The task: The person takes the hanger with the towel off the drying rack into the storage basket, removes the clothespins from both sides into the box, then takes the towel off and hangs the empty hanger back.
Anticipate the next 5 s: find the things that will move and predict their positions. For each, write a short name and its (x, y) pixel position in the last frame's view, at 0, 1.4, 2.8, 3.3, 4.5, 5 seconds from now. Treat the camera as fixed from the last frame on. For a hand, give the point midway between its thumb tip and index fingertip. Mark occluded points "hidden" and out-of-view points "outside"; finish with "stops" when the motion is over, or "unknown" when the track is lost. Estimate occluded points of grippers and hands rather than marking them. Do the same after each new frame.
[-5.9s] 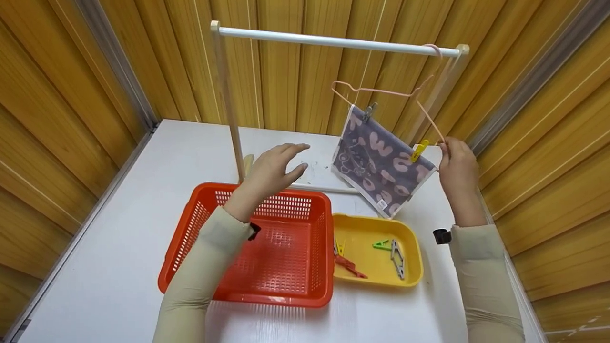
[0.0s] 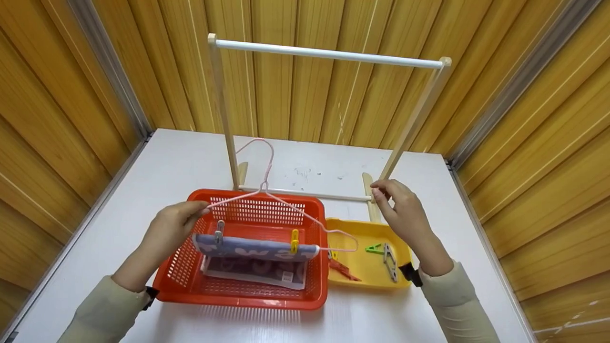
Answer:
pink wire hanger: (264, 192) (262, 203) (257, 204) (259, 205) (259, 210) (259, 210)
left hand: (215, 214) (222, 228) (214, 224) (213, 226) (217, 230) (218, 231)
right hand: (378, 193) (294, 227) stops

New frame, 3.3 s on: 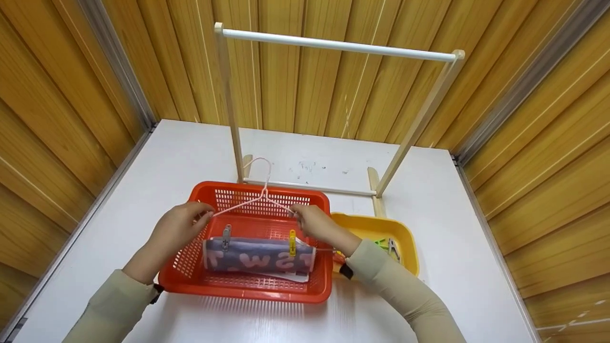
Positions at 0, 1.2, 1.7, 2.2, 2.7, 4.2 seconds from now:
left hand: (218, 219) (222, 223) (223, 223) (225, 221) (230, 224) (238, 237)
right hand: (296, 220) (296, 223) (295, 223) (300, 213) (325, 236) (347, 244)

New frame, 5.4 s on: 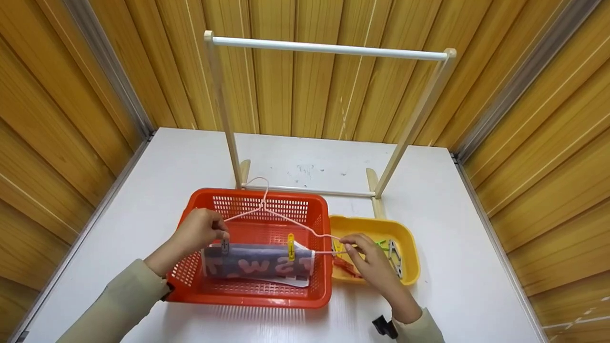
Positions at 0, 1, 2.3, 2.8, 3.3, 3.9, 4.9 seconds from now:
gray clothespin: (225, 244) (238, 231) (301, 239) (309, 241) (311, 241) (317, 238) (362, 236)
left hand: (234, 239) (246, 231) (307, 244) (313, 245) (316, 246) (316, 242) (298, 240)
right hand: (347, 248) (347, 246) (317, 246) (315, 245) (319, 245) (321, 243) (360, 239)

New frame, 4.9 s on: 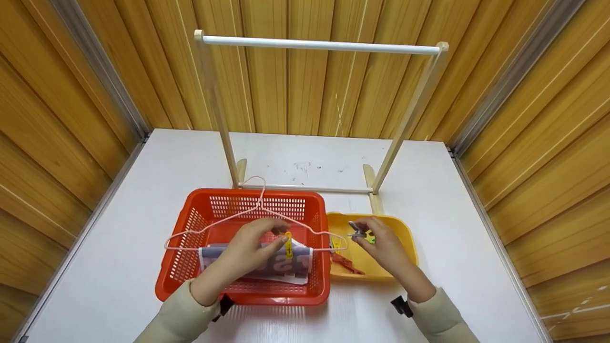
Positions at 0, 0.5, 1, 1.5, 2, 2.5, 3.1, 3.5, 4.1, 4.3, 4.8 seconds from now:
gray clothespin: (359, 232) (356, 236) (355, 239) (351, 240) stops

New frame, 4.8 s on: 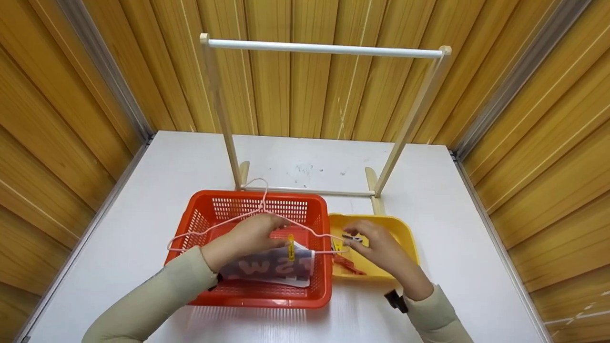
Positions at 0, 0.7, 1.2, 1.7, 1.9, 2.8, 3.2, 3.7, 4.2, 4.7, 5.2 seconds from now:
yellow clothespin: (291, 248) (291, 248) (291, 248) (290, 248) (290, 248) (288, 242) (288, 244) (301, 238) (324, 233) (330, 231) (335, 225)
left hand: (297, 239) (299, 245) (297, 247) (295, 245) (295, 245) (296, 246) (294, 245) (307, 242) (331, 238) (336, 235) (330, 230)
right hand: (349, 242) (339, 244) (339, 246) (340, 248) (341, 248) (341, 246) (340, 245) (338, 246) (332, 239) (333, 234) (339, 229)

